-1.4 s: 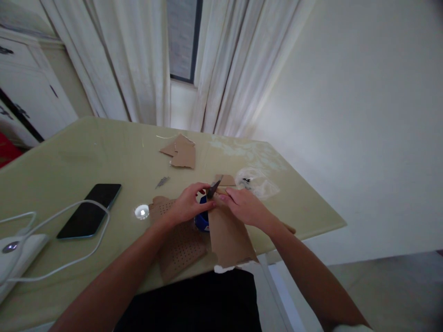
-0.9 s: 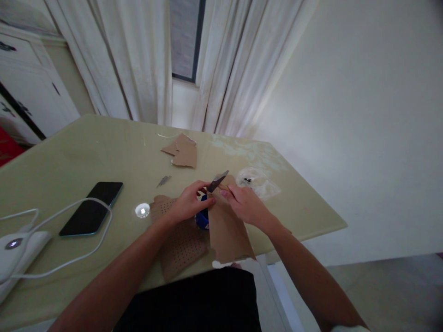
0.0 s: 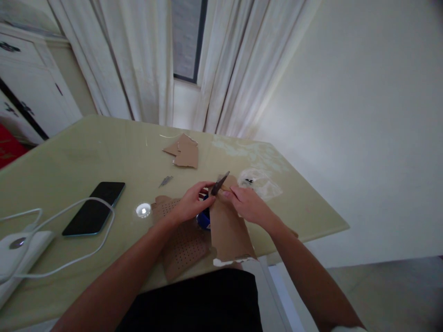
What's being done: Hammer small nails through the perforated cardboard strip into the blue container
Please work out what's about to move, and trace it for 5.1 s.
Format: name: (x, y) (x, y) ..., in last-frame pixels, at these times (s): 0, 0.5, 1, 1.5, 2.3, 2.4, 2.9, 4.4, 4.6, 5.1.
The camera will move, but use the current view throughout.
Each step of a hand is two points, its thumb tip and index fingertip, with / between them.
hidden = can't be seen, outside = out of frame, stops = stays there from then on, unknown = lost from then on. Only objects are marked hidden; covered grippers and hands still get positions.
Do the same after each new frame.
wooden-handled hammer: (226, 191) (264, 156) (267, 164) (274, 165) (258, 160) (260, 160) (242, 164) (238, 163) stops
left hand: (215, 198)/(216, 187) (212, 191)/(215, 188) (209, 187)/(211, 184) (213, 192)/(215, 197) (214, 193)/(215, 198) (214, 193)/(215, 198) (212, 195)/(210, 200) (206, 183)/(207, 183) (179, 175)/(175, 172) (166, 181)/(162, 184)
right hand: (225, 191)/(232, 201) (261, 156)/(258, 167) (259, 166)/(255, 178) (261, 167)/(257, 177) (249, 168)/(249, 179) (250, 167)/(250, 179) (237, 171)/(237, 181) (232, 175)/(233, 181) stops

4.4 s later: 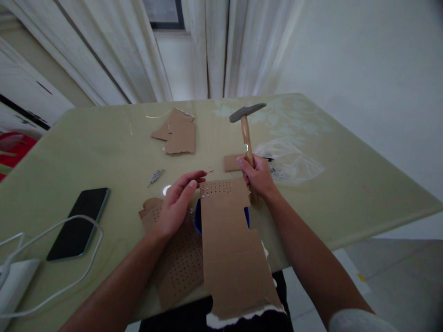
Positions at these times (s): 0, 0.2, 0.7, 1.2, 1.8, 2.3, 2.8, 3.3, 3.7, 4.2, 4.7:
small metal nail: hidden hidden hidden (168, 167) (208, 192) stops
left hand: (196, 179)/(202, 175) (163, 169)/(161, 165) (156, 177)/(153, 180) (170, 170)/(169, 167) (201, 189)/(204, 189) (201, 189)/(206, 189) (201, 190)/(206, 190) stops

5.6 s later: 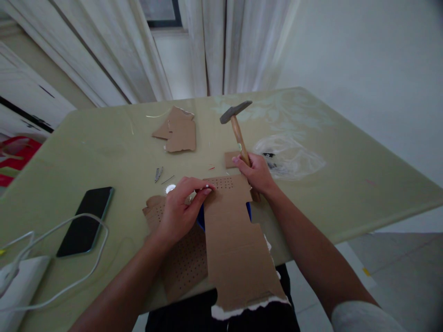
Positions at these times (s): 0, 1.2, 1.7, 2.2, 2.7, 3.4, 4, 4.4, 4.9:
wooden-handled hammer: (239, 136) (254, 180) (243, 183) (236, 198) (237, 196) (237, 194) (294, 97) (281, 129) (309, 123)
left hand: (206, 188)/(212, 189) (212, 191)/(216, 190) (211, 192)/(216, 193) (210, 194)/(215, 196) (217, 202)/(214, 184) (216, 201)/(214, 179) (209, 191)/(211, 172) (172, 177)/(171, 172) (178, 179)/(179, 182)
right hand: (233, 157)/(240, 167) (253, 205)/(270, 217) (240, 200)/(260, 218) (237, 209)/(258, 226) (237, 206)/(255, 222) (233, 206)/(251, 218) (277, 110)/(271, 129) (269, 139)/(266, 149) (296, 130)/(284, 146)

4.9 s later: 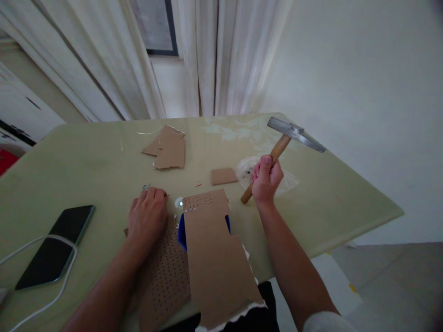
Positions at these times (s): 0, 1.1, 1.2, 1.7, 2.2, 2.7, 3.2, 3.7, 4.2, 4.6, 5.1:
wooden-handled hammer: (278, 150) (275, 151) (274, 152) (274, 153) (273, 152) (272, 152) (272, 152) (264, 151) (231, 198) (221, 203) (224, 200)
left hand: (164, 196)/(166, 199) (190, 200)/(191, 200) (191, 202)/(193, 201) (192, 203)/(195, 203) (193, 203)/(196, 203) (193, 203)/(196, 203) (194, 203)/(198, 203) (194, 203)/(197, 203) (197, 205)/(201, 203) stops
right hand: (268, 156)/(261, 167) (263, 159)/(258, 169) (264, 159)/(258, 169) (263, 159)/(257, 169) (262, 159)/(257, 170) (261, 159)/(256, 169) (259, 160)/(256, 169) (258, 158)/(253, 172) (233, 211)/(248, 224) (225, 212)/(242, 230) (225, 212)/(242, 230)

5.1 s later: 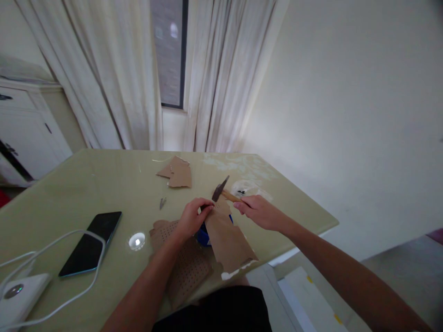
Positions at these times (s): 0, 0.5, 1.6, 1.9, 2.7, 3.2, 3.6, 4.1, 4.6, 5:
wooden-handled hammer: (232, 197) (230, 198) (234, 182) (247, 166) (240, 176) stops
left hand: (211, 206)/(213, 207) (210, 206)/(213, 207) (213, 212)/(211, 201) (210, 206)/(210, 199) (216, 206)/(210, 214) stops
right hand: (233, 203)/(242, 216) (231, 204)/(240, 217) (233, 186)/(238, 199) (244, 169)/(242, 180) (233, 182)/(235, 192) stops

